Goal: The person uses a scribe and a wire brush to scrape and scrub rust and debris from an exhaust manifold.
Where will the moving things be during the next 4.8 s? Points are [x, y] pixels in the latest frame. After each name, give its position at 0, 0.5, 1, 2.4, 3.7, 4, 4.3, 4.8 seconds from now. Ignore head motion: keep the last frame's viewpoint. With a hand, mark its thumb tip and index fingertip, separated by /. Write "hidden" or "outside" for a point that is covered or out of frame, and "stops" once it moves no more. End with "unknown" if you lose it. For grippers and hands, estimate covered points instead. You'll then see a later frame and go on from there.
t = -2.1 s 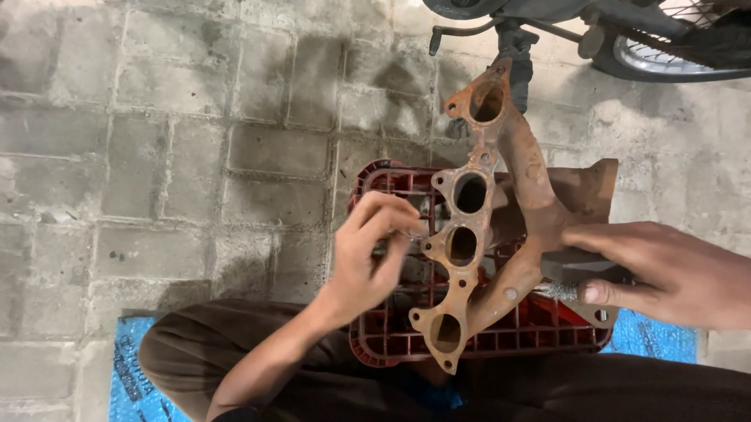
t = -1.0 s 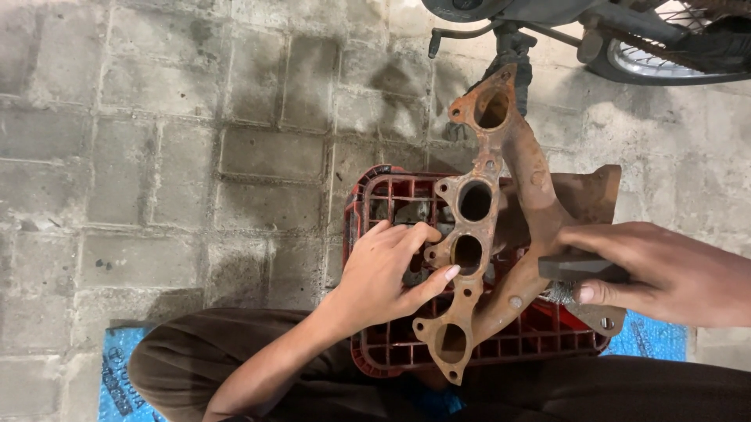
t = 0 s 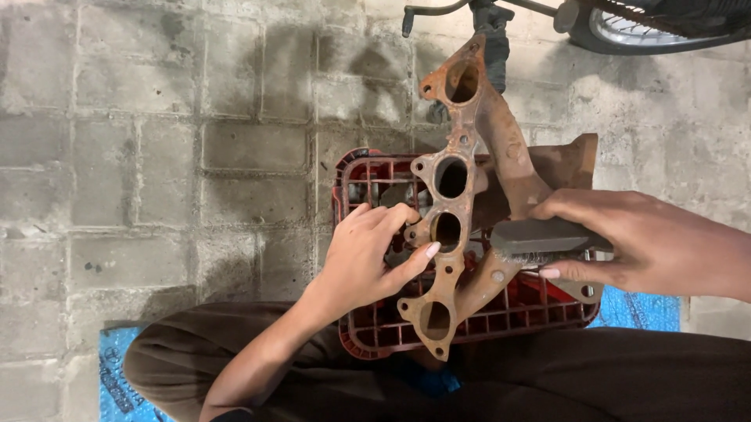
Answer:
gray-handled wire brush: [557, 240] [566, 234] [590, 218] [508, 127] [523, 186] [554, 256] [480, 310] [482, 291]
left hand: [434, 248]/[414, 225] [410, 230]/[415, 231] [417, 242]/[411, 233] [424, 250]/[408, 236] [413, 234]/[411, 232] [388, 215]/[411, 218] [325, 195]/[355, 200] [315, 193]/[341, 200]
right hand: [554, 276]/[532, 224] [603, 278]/[552, 203] [614, 239]/[601, 195] [515, 146]/[533, 124] [535, 212]/[556, 179] [550, 297]/[543, 221] [501, 347]/[500, 280] [510, 320]/[532, 285]

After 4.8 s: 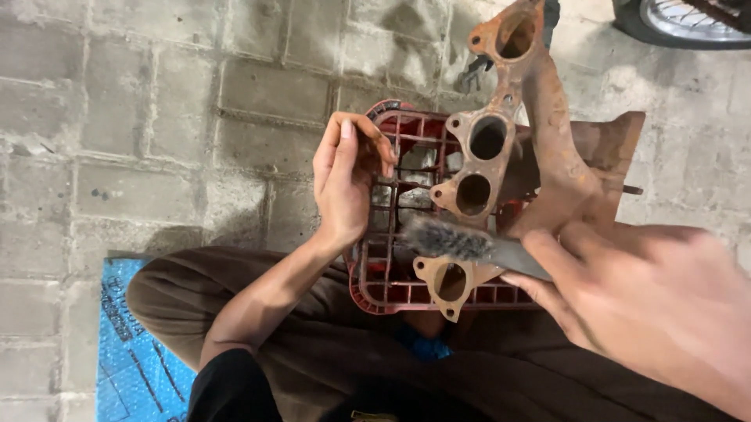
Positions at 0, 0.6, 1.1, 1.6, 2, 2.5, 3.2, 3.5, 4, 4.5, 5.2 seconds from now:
rusty exhaust manifold: [519, 158] [519, 158] [519, 161] [515, 158] [518, 159] [513, 160] [522, 164] [523, 170] [523, 168] [525, 174] [527, 173]
gray-handled wire brush: [502, 252] [551, 185] [522, 234] [518, 199] [487, 257] [531, 197] [492, 243] [490, 243] [513, 200] [474, 257] [521, 201]
left hand: [349, 127]/[374, 139] [421, 163]/[431, 154] [446, 187]/[439, 191] [444, 184]/[439, 197] [444, 183]/[432, 196] [443, 183]/[433, 197] [446, 187]/[429, 202] [447, 188]/[434, 199] [449, 189]/[426, 205] [449, 190]/[430, 203] [450, 192]/[434, 204]
right hand: [528, 281]/[554, 251] [569, 228]/[558, 185] [564, 253]/[509, 236] [477, 246]/[505, 197] [457, 284]/[480, 238] [486, 249]/[519, 197] [455, 279]/[483, 231] [461, 275]/[495, 230] [496, 205]/[527, 200] [454, 282]/[480, 240] [480, 239]/[528, 198]

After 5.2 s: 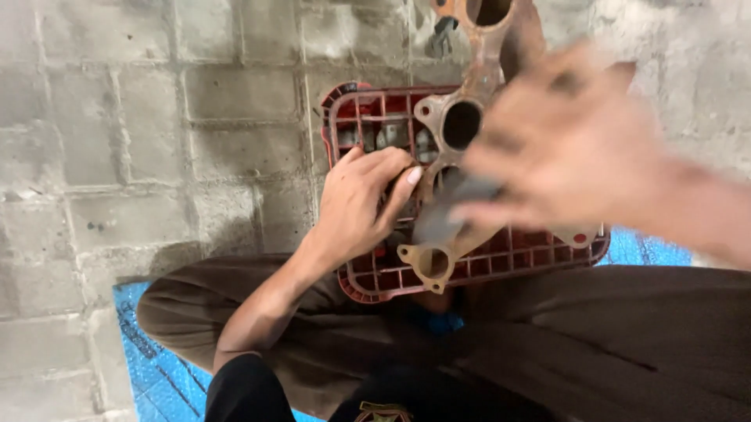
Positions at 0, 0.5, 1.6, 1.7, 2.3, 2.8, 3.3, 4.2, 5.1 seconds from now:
rusty exhaust manifold: [495, 142] [498, 147] [478, 151] [484, 155] [495, 143] [518, 144] [510, 144] [515, 146] [506, 151]
gray-handled wire brush: [490, 173] [577, 154] [608, 147] [614, 146] [611, 138] [653, 141] [616, 250] [595, 244] [600, 242]
left hand: [415, 176]/[405, 190] [417, 175]/[408, 187] [483, 246]/[452, 245] [493, 255]/[466, 250] [494, 251]/[483, 225] [536, 267]/[505, 262] [527, 244]/[509, 251] [525, 244]/[494, 264] [521, 245]/[496, 263]
right hand: [453, 220]/[499, 169] [556, 246]/[573, 144] [627, 168]/[630, 128] [650, 155]/[631, 124] [651, 150]/[615, 120] [631, 202]/[641, 107] [608, 226]/[617, 228] [608, 207]/[612, 220] [598, 215]/[605, 226]

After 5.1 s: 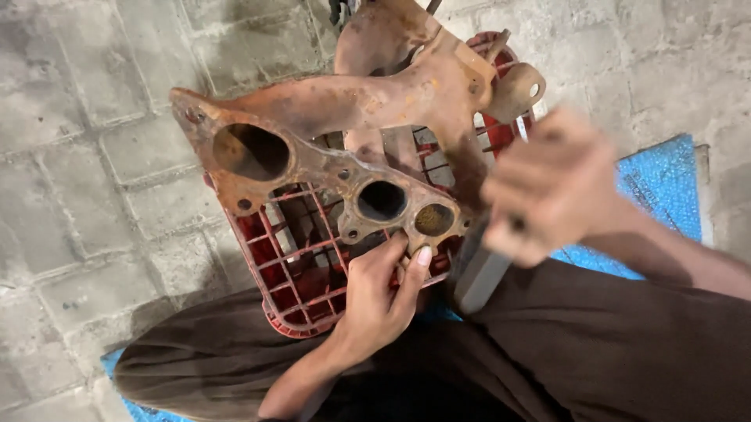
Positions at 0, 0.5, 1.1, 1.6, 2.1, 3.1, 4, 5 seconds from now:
gray-handled wire brush: [509, 229] [499, 242] [607, 112] [630, 105] [691, 113] [537, 202] [534, 213] [555, 179]
right hand: [496, 201]/[517, 207] [492, 211]/[519, 219] [617, 55]/[606, 84] [662, 82]/[555, 125] [732, 67]/[660, 89] [489, 250]/[511, 250] [494, 239]/[519, 237] [565, 231]/[589, 227]

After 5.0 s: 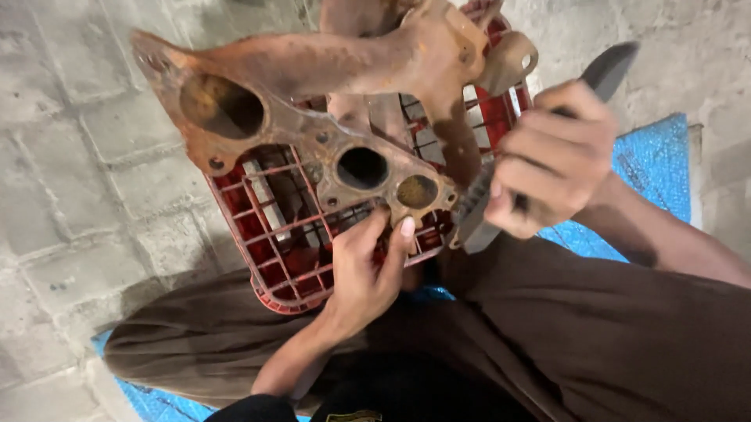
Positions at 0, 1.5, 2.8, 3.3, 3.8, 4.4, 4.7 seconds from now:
gray-handled wire brush: [540, 155] [577, 180] [599, 126] [561, 167] [547, 206] [581, 179] [589, 180]
left hand: [407, 227]/[399, 249] [407, 228]/[405, 249] [408, 227]/[401, 250] [407, 226]/[403, 244] [408, 224]/[414, 235] [408, 225]/[413, 237] [405, 223]/[403, 235]
right hand: [547, 205]/[573, 204] [538, 212]/[547, 213] [580, 116]/[560, 150] [521, 188]/[534, 194] [530, 225]/[546, 222] [551, 200]/[555, 213] [572, 168]/[573, 177]

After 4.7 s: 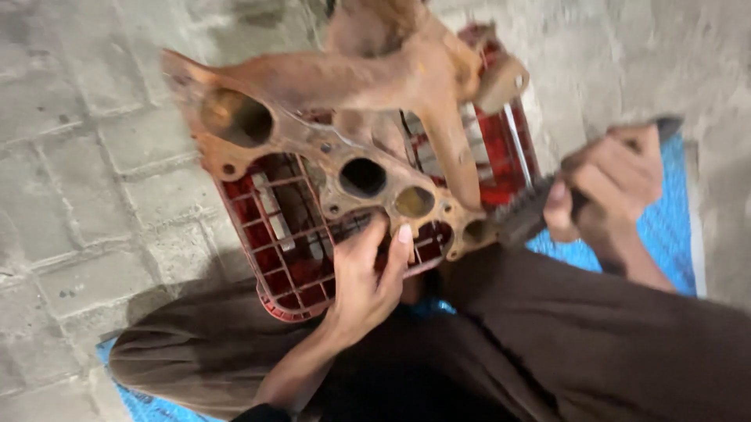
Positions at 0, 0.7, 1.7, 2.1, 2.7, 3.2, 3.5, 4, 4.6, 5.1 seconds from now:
rusty exhaust manifold: [374, 124] [350, 108] [346, 114] [330, 103] [363, 97] [328, 97] [328, 100] [335, 105] [310, 111] [324, 103]
gray-handled wire brush: [577, 188] [544, 193] [536, 166] [511, 187] [506, 205] [486, 211] [485, 229] [230, 205] [219, 211] [201, 151]
left hand: [403, 228]/[401, 240] [352, 215]/[343, 243] [287, 191]/[297, 218] [252, 152]/[233, 188] [206, 260]/[218, 162] [352, 246]/[254, 155] [340, 236]/[256, 155] [290, 231]/[269, 189] [311, 241]/[254, 173] [319, 253]/[295, 212]
right hand: [561, 176]/[563, 185] [525, 175]/[532, 188] [461, 175]/[495, 144] [423, 204]/[483, 196] [426, 230]/[500, 216] [411, 222]/[484, 206] [404, 257]/[477, 214] [216, 246]/[231, 238] [209, 242]/[217, 236] [196, 201]/[213, 184]

